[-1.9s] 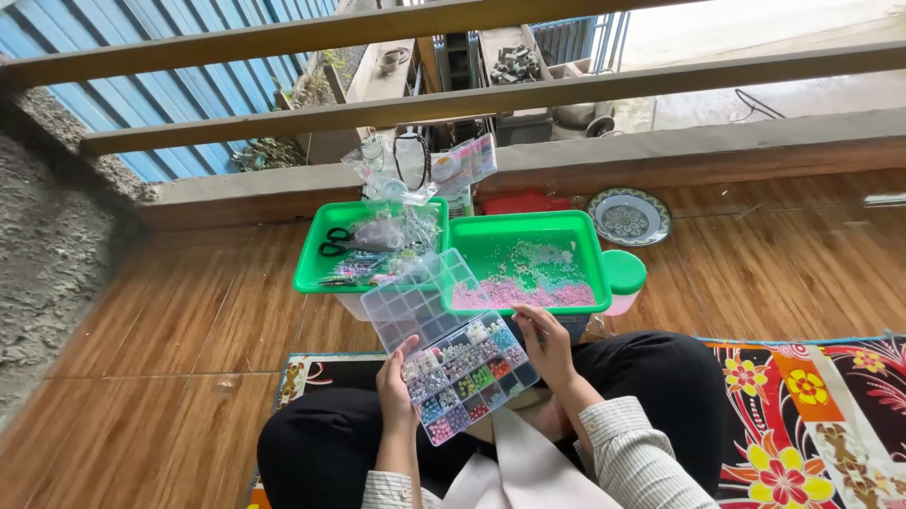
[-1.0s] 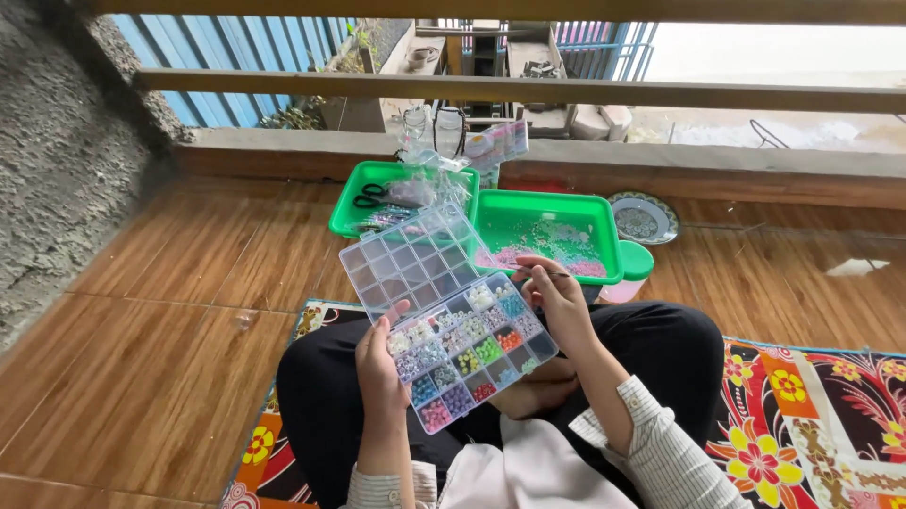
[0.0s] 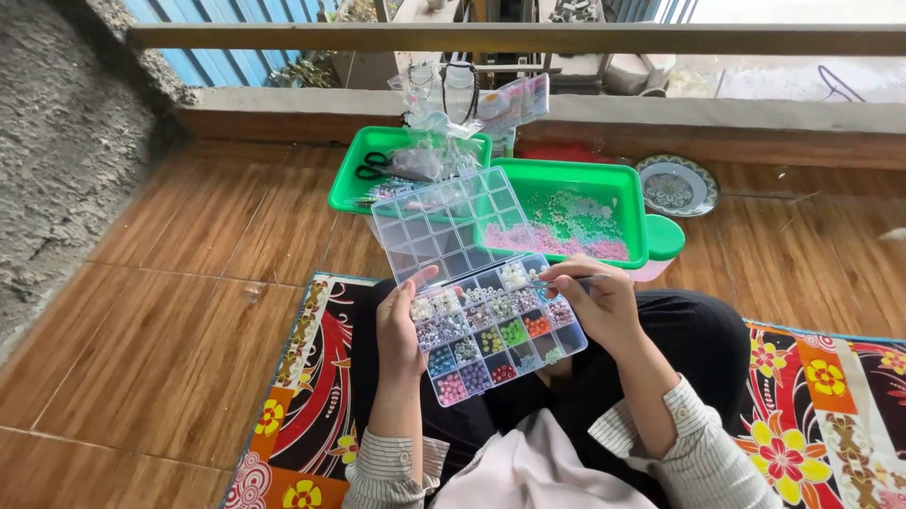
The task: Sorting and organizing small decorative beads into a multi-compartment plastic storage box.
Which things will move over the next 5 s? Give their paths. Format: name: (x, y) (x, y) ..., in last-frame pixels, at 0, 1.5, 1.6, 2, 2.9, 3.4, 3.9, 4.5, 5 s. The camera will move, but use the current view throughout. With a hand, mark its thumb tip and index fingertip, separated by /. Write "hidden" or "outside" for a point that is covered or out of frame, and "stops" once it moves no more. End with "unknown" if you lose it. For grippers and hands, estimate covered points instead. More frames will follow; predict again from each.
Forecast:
clear compartment bead box: (478, 286) (495, 207) (488, 193) (491, 187) (467, 219) (473, 218) (479, 223) (473, 221) (472, 217)
metal tweezers: (569, 279) (581, 221) (591, 211) (599, 239) (627, 269) (624, 265) (617, 243) (629, 262) (628, 261)
left hand: (409, 283)/(433, 265) (444, 207)/(465, 196) (440, 206)/(457, 194) (441, 192)/(458, 181) (423, 213)/(440, 211) (430, 212)/(446, 209) (434, 217)/(451, 214) (428, 218)/(444, 214) (427, 217)/(444, 212)
right hand: (551, 277)/(540, 283) (578, 227)/(572, 220) (581, 220)/(580, 215) (592, 244)/(591, 241) (620, 278)/(609, 265) (615, 277)/(611, 264) (600, 260)/(601, 241) (616, 277)/(619, 266) (618, 274)/(621, 264)

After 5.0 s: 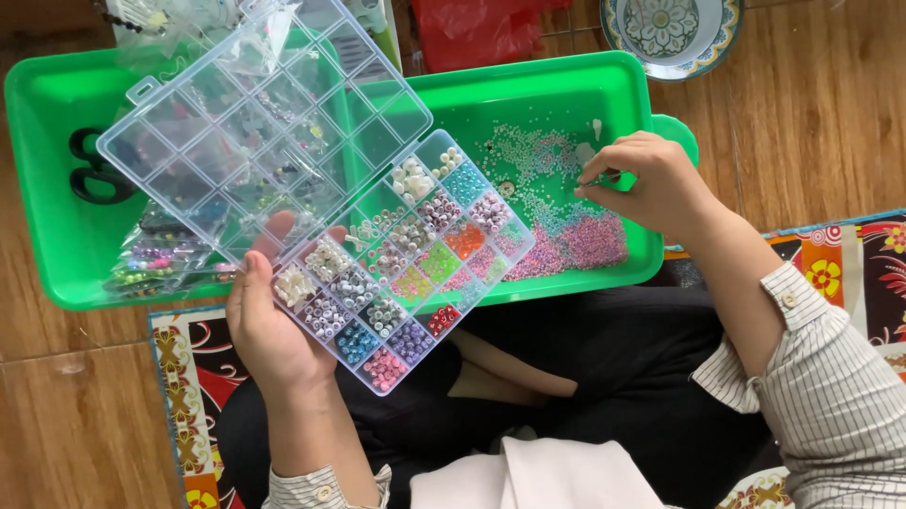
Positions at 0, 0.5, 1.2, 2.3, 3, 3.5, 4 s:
clear compartment bead box: (340, 208) (369, 206) (347, 199) (353, 193) (346, 192) stops
metal tweezers: (600, 175) (548, 276) (599, 166) (595, 156) (589, 151) (548, 219) (602, 146)
left hand: (255, 257)/(282, 217) (283, 248)/(314, 210) (256, 246)/(279, 213) (268, 243)/(295, 206) (261, 243)/(288, 206) (272, 238)/(297, 203) (263, 240)/(289, 202)
right hand: (584, 196)/(590, 183) (520, 292)/(535, 282) (592, 180)/(597, 165) (579, 170)/(585, 156) (579, 168)/(586, 156) (510, 236)/(534, 226) (578, 161)/(591, 146)

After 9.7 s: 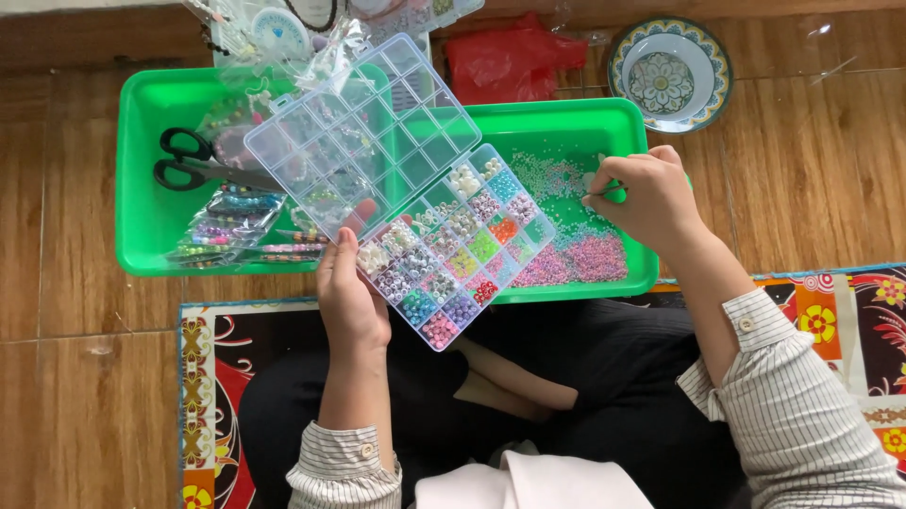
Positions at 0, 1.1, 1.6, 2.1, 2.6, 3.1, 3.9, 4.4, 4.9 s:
metal tweezers: (606, 189) (608, 190) (572, 228) (610, 189) (606, 185) (571, 223) (616, 183) stops
right hand: (593, 199)/(597, 191) (600, 196)/(603, 190) (549, 239)/(564, 230) (598, 193)/(605, 186) (594, 188)/(601, 183) (544, 239)/(559, 229) (603, 197)/(609, 185) (597, 196)/(602, 188) (592, 199)/(598, 188)

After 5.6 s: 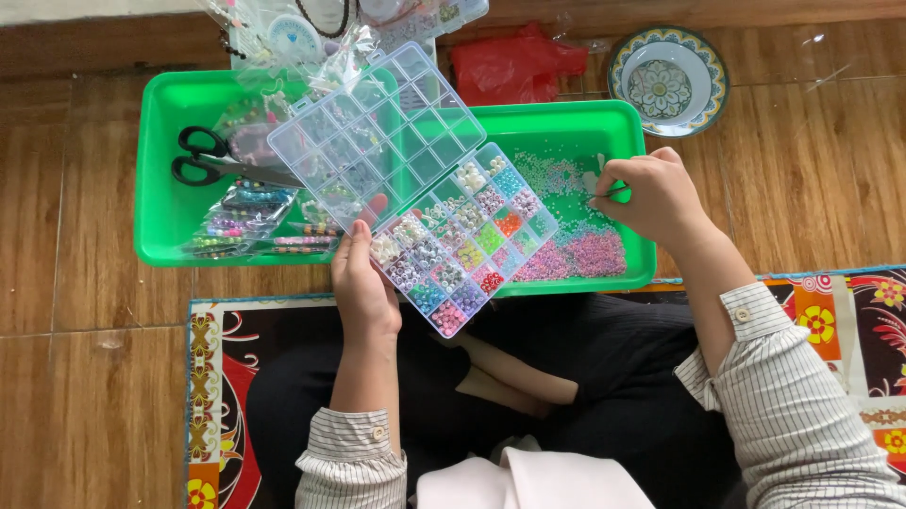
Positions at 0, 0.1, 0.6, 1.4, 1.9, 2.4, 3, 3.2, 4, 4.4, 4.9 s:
clear compartment bead box: (422, 192) (422, 192) (424, 191) (423, 191) (423, 191) (425, 189) (427, 192) (426, 197) (420, 207) (429, 213) (427, 213)
metal tweezers: (612, 192) (612, 192) (611, 189) (568, 230) (565, 233) (559, 237) (567, 242) (573, 241) (581, 206) (584, 201) (587, 199)
left hand: (357, 220)/(375, 201) (360, 220)/(377, 200) (361, 220)/(378, 200) (362, 216)/(380, 201) (361, 220)/(379, 203) (362, 223)/(379, 200) (363, 224)/(379, 203) (364, 227)/(382, 205) (364, 236)/(377, 212) (371, 238)/(385, 214) (368, 243)/(383, 218)
right hand: (601, 202)/(604, 192) (601, 202)/(604, 192) (594, 199)/(598, 193) (547, 236)/(559, 238) (545, 231)/(556, 239) (548, 224)/(559, 240) (549, 231)/(555, 247) (553, 233)/(560, 245) (569, 209)/(569, 196) (579, 208)/(571, 191) (577, 207)/(578, 196)

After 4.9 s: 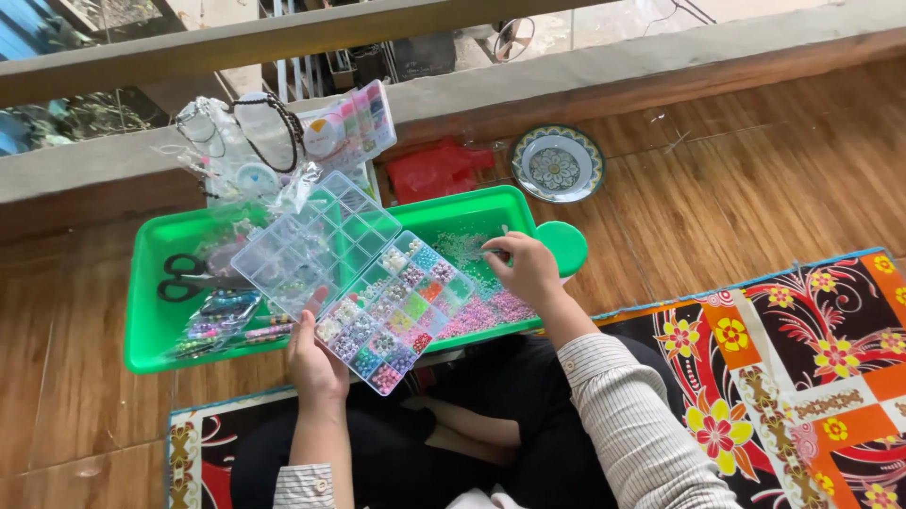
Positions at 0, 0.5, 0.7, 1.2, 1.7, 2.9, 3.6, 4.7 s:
metal tweezers: (493, 252) (520, 241) (509, 245) (512, 235) (514, 239) (484, 260) (509, 237) (508, 232)
right hand: (486, 259)/(485, 250) (515, 252)/(513, 242) (507, 254)/(502, 246) (508, 255)/(506, 241) (515, 255)/(509, 240) (475, 271)/(473, 262) (506, 244)/(505, 236) (501, 239)/(500, 231)

